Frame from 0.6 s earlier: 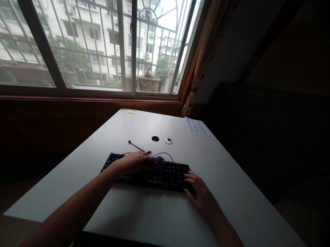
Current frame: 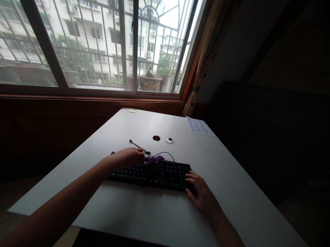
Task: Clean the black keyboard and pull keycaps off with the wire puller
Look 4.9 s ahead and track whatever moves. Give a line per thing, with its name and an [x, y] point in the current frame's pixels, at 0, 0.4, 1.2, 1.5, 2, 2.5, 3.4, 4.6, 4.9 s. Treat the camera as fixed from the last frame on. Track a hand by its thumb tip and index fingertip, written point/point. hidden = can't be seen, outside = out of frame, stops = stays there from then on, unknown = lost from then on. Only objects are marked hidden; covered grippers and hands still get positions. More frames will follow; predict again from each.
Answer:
black wired keyboard: [148, 173] [147, 173] [146, 172] [146, 172] [148, 173] [148, 173] [156, 174] [174, 170] [188, 172]
purple cloth: [155, 160] [154, 160] [150, 161] [158, 160] [160, 150] [143, 147] [130, 141] [123, 145] [123, 145]
wire keycap puller: [147, 156] [141, 156] [151, 157] [154, 157] [157, 143] [140, 138] [134, 145] [131, 147] [131, 147]
left hand: [142, 160]/[143, 163] [136, 153]/[139, 154] [105, 169]/[111, 157] [109, 171]/[115, 158] [141, 157]/[143, 156] [145, 144]/[145, 145] [128, 145]/[128, 143] [144, 180]/[142, 162] [157, 186]/[153, 164]
right hand: [189, 189]/[186, 181] [179, 182]/[176, 173] [154, 167]/[154, 162] [162, 164]/[162, 164] [161, 154]/[162, 153] [155, 157]/[153, 151] [178, 181]/[174, 173] [215, 174]/[209, 168] [195, 175]/[199, 168]

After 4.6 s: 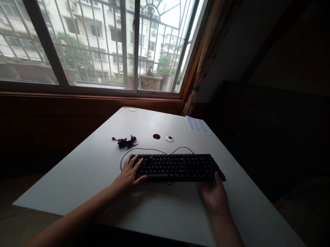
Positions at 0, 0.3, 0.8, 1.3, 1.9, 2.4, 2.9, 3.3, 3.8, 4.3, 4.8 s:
black wired keyboard: [174, 167] [187, 169] [204, 164] [226, 135] [160, 155] [159, 168] [163, 172] stops
left hand: [144, 177]/[143, 159] [157, 183]/[154, 161] [162, 182]/[162, 164] [139, 170]/[143, 167] [118, 153]/[124, 154] [125, 159]/[126, 154] [129, 156]/[128, 151] [128, 158]/[128, 154] [124, 175]/[126, 152] [128, 153]/[127, 147] [129, 155]/[129, 150]
right hand: [214, 171]/[208, 166] [194, 172]/[198, 166] [200, 167]/[210, 162] [212, 149]/[223, 141] [172, 166]/[162, 154] [165, 178]/[156, 165] [162, 187]/[161, 171] [155, 185]/[156, 167] [151, 184]/[153, 167] [152, 184]/[155, 168] [156, 177]/[164, 160]

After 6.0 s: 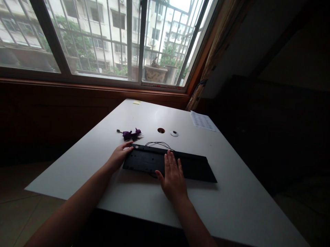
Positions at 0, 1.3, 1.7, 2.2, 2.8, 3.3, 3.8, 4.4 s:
black wired keyboard: [168, 163] [170, 160] [170, 160] [170, 159] [167, 149] [234, 141] [222, 157] [207, 165]
left hand: [135, 147]/[134, 142] [133, 146]/[132, 141] [133, 146]/[132, 142] [133, 147]/[131, 143] [127, 142]/[130, 141] [134, 149]/[137, 148] [148, 170]/[151, 166] [123, 166]/[117, 165]
right hand: [157, 172]/[165, 155] [173, 167]/[167, 155] [173, 166]/[166, 154] [176, 167]/[170, 155] [181, 162]/[181, 148] [223, 153]/[232, 144] [224, 160]/[224, 156] [215, 169]/[214, 165]

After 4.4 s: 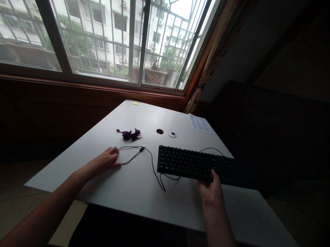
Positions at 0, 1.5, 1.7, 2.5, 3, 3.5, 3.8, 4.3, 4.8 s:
black wired keyboard: [204, 166] [177, 168] [177, 168] [173, 163] stops
purple cloth: [130, 134] [130, 134] [130, 134] [131, 134] [130, 135] [131, 136] [132, 136] [126, 136] [126, 140]
thin cleaning brush: [122, 132] [122, 132] [122, 133] [121, 135] [121, 136] [123, 136] [125, 134] [114, 131] [115, 132]
left hand: [122, 165]/[116, 164] [119, 138]/[121, 132] [123, 139]/[127, 132] [121, 139]/[125, 135] [119, 138]/[119, 138] [120, 137]/[120, 138] [123, 133]/[121, 132] [105, 121]/[102, 124] [104, 118]/[105, 123]
right hand: [211, 170]/[210, 166] [183, 183]/[179, 180] [186, 175]/[185, 169] [174, 169]/[174, 158] [175, 168]/[174, 159] [175, 167]/[174, 159] [177, 168]/[176, 160] [183, 167]/[182, 159] [184, 168]/[182, 159]

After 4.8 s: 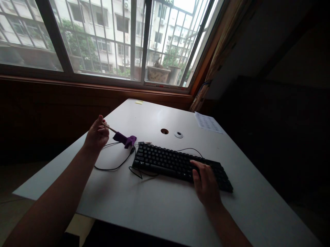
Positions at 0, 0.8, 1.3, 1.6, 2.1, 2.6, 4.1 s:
purple cloth: [125, 140] [133, 137] stops
thin cleaning brush: [113, 130] [139, 141] [149, 148] [147, 146] [153, 146] [153, 146] [198, 159]
left hand: [103, 116]/[103, 121] [126, 125]/[122, 131] [145, 137]/[139, 142] [142, 136]/[138, 140] [135, 162]/[141, 139] [135, 166]/[143, 140] [137, 170]/[147, 145]
right hand: [194, 172]/[192, 162] [188, 174]/[185, 164] [159, 155]/[153, 146] [158, 154]/[151, 146] [164, 150]/[156, 147] [167, 151]/[156, 147] [212, 164]/[202, 160]

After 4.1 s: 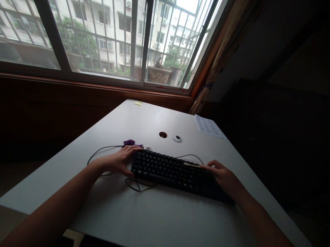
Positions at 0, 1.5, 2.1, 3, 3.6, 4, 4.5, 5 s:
thin cleaning brush: [196, 165] [151, 152] [169, 157] [161, 156] [155, 156] [150, 156] [159, 159] [178, 164]
right hand: [211, 172]/[200, 167] [164, 156]/[153, 152] [184, 162]/[172, 158] unknown

